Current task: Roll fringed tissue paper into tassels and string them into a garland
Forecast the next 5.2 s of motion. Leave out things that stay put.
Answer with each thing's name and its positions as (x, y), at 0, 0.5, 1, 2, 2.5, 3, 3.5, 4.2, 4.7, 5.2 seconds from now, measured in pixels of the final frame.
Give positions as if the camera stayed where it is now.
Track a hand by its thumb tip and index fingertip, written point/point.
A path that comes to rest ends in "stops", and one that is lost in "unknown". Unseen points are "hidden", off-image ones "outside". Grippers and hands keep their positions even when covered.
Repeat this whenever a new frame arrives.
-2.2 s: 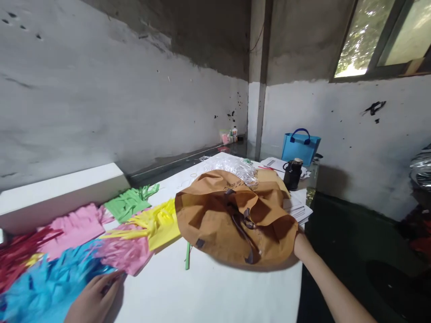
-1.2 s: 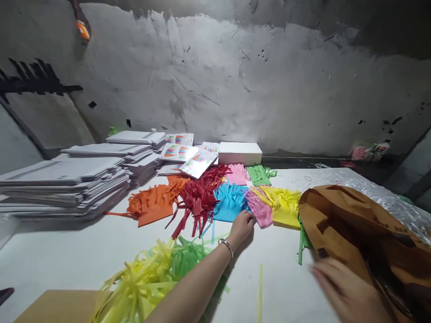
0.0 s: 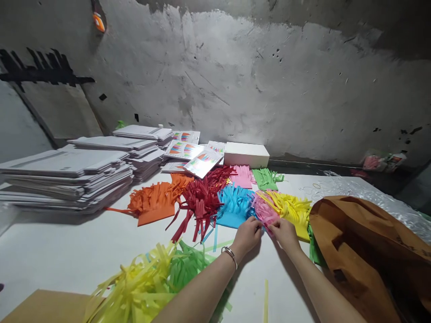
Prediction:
pink fringed tissue sheet: (265, 214) (268, 212) (268, 211) (276, 197) (313, 157) outside outside outside outside outside
left hand: (260, 227)/(264, 228) (270, 231)/(273, 231) (273, 227)/(271, 224) (257, 211)/(254, 206) (261, 209)/(259, 202) outside/(327, 313) outside outside outside outside
right hand: (267, 221)/(270, 219) (273, 221)/(274, 220) (272, 227)/(272, 221) (291, 185)/(293, 179) (335, 154)/(340, 158) outside outside outside outside outside

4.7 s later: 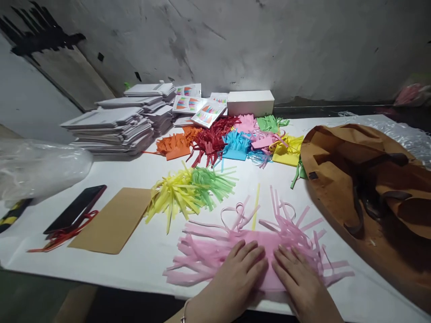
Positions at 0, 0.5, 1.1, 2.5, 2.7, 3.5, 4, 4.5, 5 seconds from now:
pink fringed tissue sheet: (261, 256) (266, 256) (263, 248) (259, 246) (259, 245) (260, 247) (257, 244) (253, 249) (263, 251)
left hand: (260, 288)/(272, 263) (258, 292)/(263, 273) (245, 243)/(244, 251) (242, 238)/(242, 247) (242, 239)/(242, 248) (244, 246)/(246, 253) (241, 241)/(244, 245) (249, 248)/(252, 254) (247, 245)/(249, 250)
right hand: (292, 279)/(273, 264) (290, 283)/(277, 282) (280, 243)/(281, 255) (277, 240)/(278, 250) (276, 245)/(269, 244) (278, 251)/(274, 255) (274, 248)/(264, 249) (264, 252)/(258, 261) (278, 247)/(274, 254)

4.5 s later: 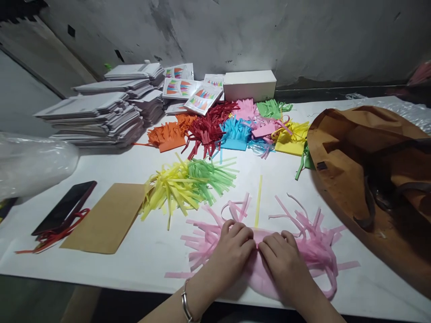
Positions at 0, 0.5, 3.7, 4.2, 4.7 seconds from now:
pink fringed tissue sheet: (257, 245) (267, 246) hidden hidden outside
left hand: (252, 244)/(255, 250) (250, 240)/(252, 246) outside outside outside/(407, 276)
right hand: (268, 249)/(262, 257) (283, 242)/(279, 249) unknown

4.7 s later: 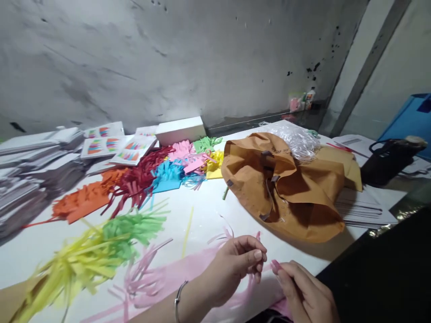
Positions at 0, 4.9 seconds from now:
pink fringed tissue sheet: (276, 267) outside
left hand: (265, 254)/(265, 254) outside

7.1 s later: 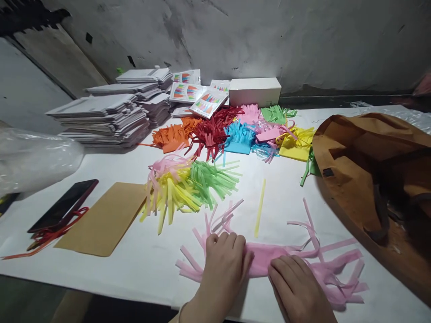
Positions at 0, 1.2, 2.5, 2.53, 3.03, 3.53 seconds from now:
pink fringed tissue sheet: (264, 259) (257, 261) (257, 263) (257, 263) (258, 271) (264, 280)
left hand: (246, 248)/(246, 252) (244, 252)/(243, 262) (245, 262)/(252, 269) (245, 262)/(252, 269) (246, 265)/(250, 274) (246, 271)/(250, 281)
right hand: (282, 278)/(267, 270) (278, 270)/(264, 272) (271, 266)/(264, 277) (269, 266)/(264, 277) (271, 270)/(266, 281) (288, 290)/(280, 288)

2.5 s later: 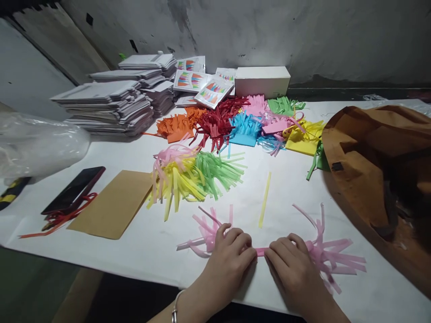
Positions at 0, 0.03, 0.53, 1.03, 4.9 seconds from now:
pink fringed tissue sheet: (261, 252) (261, 253) (262, 259) (267, 268) (430, 300)
left hand: (249, 251)/(256, 257) (249, 251)/(256, 258) (250, 253)/(253, 262) (250, 259)/(254, 268) (423, 218)/outside
right hand: (275, 256)/(268, 265) (273, 255)/(268, 265) (275, 259)/(270, 270) (291, 278)/(283, 276) outside/(418, 264)

